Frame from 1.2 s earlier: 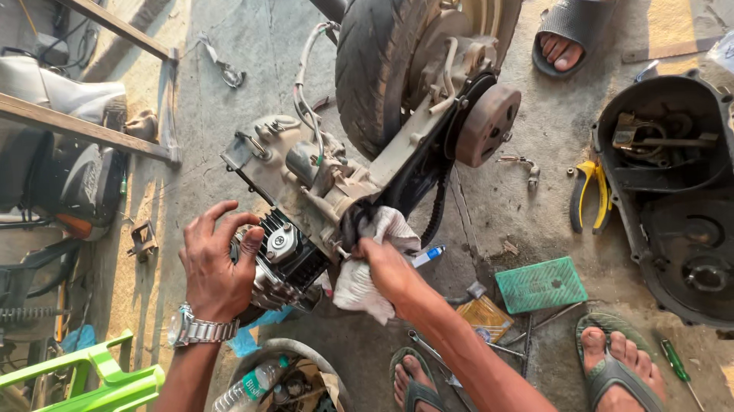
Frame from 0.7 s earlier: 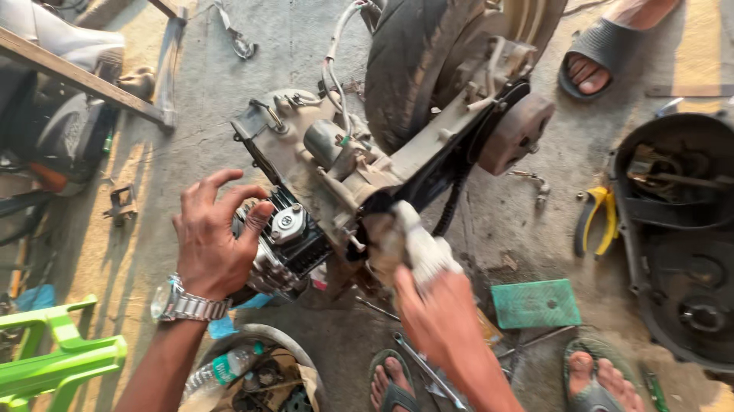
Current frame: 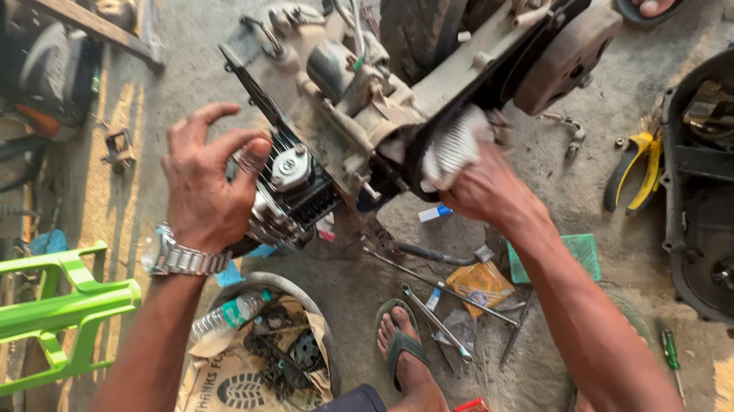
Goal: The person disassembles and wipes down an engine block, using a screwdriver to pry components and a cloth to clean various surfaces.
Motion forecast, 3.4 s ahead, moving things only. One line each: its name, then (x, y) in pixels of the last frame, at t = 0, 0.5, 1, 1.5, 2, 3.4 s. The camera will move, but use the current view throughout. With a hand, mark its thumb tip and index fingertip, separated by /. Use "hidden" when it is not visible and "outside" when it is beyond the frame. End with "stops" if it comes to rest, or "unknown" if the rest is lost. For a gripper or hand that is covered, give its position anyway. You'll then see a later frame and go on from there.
dirty white cloth: (459, 147) (462, 142) (460, 152) (482, 139) (549, 184) (421, 370)
left hand: (271, 145)/(263, 142) (269, 146)/(261, 142) (264, 148)/(256, 144) (243, 143)/(231, 138) (230, 189)/(199, 173) outside
right hand: (448, 178)/(440, 165) (430, 189)/(433, 180) (427, 182)/(420, 159) (465, 173)/(452, 149) (631, 243)/(643, 246) outside/(666, 406)

